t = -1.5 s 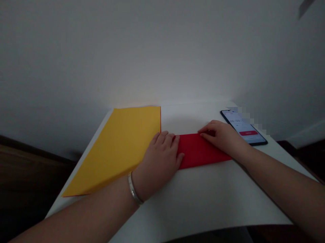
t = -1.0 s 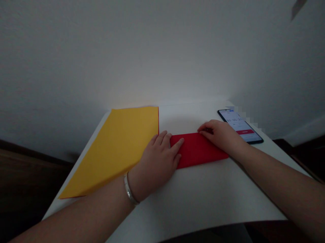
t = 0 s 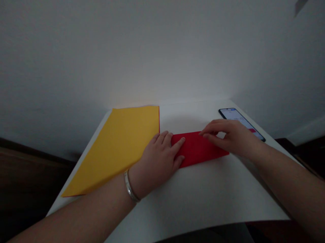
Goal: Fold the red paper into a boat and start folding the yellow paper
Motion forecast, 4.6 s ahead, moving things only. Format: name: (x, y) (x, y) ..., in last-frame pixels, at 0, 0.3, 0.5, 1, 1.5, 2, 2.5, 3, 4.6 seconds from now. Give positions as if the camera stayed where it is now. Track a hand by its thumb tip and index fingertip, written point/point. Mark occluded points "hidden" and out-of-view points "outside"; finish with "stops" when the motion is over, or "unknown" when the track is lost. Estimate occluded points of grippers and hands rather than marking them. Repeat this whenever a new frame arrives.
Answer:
red paper sheet: (193, 148) (193, 145) (192, 142) (192, 137) (192, 136) (192, 135) (191, 136) (190, 137) (190, 139)
left hand: (183, 156)/(184, 139) (180, 153)/(183, 138) (177, 147)/(180, 134) (174, 149)/(174, 132) (171, 152)/(172, 132) (174, 145)/(176, 133) (176, 149)/(179, 134) (175, 154)/(179, 135) (173, 150)/(176, 133)
right hand: (204, 135)/(200, 137) (192, 165)/(182, 166) (189, 160)/(179, 159) (190, 157)/(175, 154) (187, 160)/(174, 155) (186, 160)/(173, 154) (189, 162)/(176, 158) (194, 160)/(186, 161) unknown

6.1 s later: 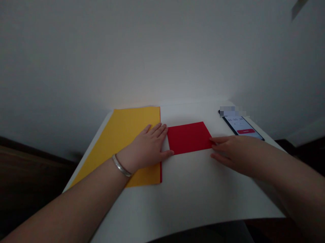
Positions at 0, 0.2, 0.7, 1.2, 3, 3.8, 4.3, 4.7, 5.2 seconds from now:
red paper sheet: (189, 137) (190, 137) (187, 137) (185, 135) (180, 133) (185, 141) (186, 141) stops
left hand: (173, 152)/(168, 129) (173, 152)/(167, 128) (173, 149)/(166, 128) (173, 138)/(173, 130) (155, 117)/(145, 101) (177, 169)/(178, 165) (184, 177)/(187, 167) (191, 177)/(196, 163) (188, 179)/(194, 165)
right hand: (210, 152)/(212, 152) (212, 148)/(220, 150) (191, 152)/(189, 131) (189, 148)/(193, 117) (199, 148)/(182, 145) (209, 152)/(199, 156) (204, 144)/(206, 148) (205, 138)/(210, 143) (215, 148)/(223, 152)

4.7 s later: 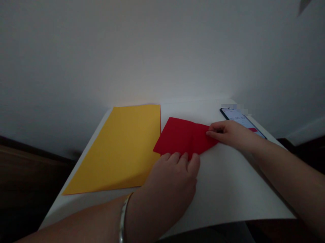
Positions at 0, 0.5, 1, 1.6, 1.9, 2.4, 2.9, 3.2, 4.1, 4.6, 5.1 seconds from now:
left hand: (191, 174)/(196, 160) (188, 176)/(195, 162) (199, 178)/(194, 153) (200, 183)/(193, 155) (201, 182)/(193, 155) (201, 185)/(193, 155) (201, 187)/(196, 156) (201, 184)/(196, 158) (199, 187)/(196, 155) (198, 187)/(196, 158) (199, 186)/(199, 153)
right hand: (205, 134)/(211, 140) (216, 144)/(224, 149) (206, 133)/(208, 137) (203, 134)/(209, 136) (203, 132)/(209, 136) (203, 133)/(208, 135) (204, 133)/(205, 129) (204, 132)/(201, 130) (193, 147)/(195, 127) (196, 147)/(196, 127) (200, 144)/(196, 128)

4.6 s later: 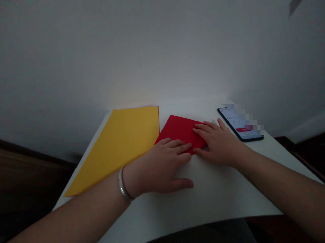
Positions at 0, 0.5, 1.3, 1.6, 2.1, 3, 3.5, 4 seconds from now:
red paper sheet: (187, 134) (187, 134) (186, 136) (186, 136) (186, 136) (179, 132) (178, 128) (179, 131)
left hand: (194, 186)/(193, 159) (195, 185)/(195, 154) (192, 184)/(196, 157) (191, 184)/(196, 157) (191, 184)/(196, 158) (191, 176)/(191, 151) (193, 170)/(189, 145) (190, 172)/(188, 150)
right hand: (193, 148)/(193, 129) (198, 146)/(193, 129) (206, 142)/(201, 127) (210, 140)/(203, 126) (216, 139)/(207, 125) (214, 127)/(207, 122) (197, 146)/(191, 140) (210, 135)/(209, 133)

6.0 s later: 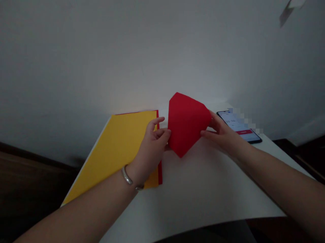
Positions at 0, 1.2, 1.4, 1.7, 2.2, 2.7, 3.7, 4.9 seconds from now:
red paper sheet: (186, 123) (193, 143) (192, 142) (191, 140) (186, 137) (185, 137) (188, 138) (189, 138)
left hand: (172, 129)/(167, 121) (191, 166)/(192, 145) (193, 172)/(191, 142) (190, 163)/(191, 143) (188, 155)/(188, 146) (189, 181)/(184, 153) (192, 180)/(191, 161) (193, 179)/(194, 160)

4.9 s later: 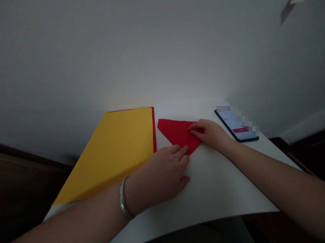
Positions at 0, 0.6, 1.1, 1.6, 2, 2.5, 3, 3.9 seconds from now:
left hand: (189, 177)/(190, 157) (190, 174)/(193, 154) (188, 175)/(190, 155) (188, 176)/(192, 157) (182, 174)/(190, 158) (182, 170)/(189, 159) (188, 175)/(191, 155) (186, 176)/(192, 157)
right hand: (193, 132)/(189, 131) (193, 131)/(188, 131) (193, 132)/(188, 131) (191, 134)/(188, 131) (188, 147)/(187, 129) (188, 150)/(187, 129) (189, 149)/(186, 129) (197, 139)/(190, 128)

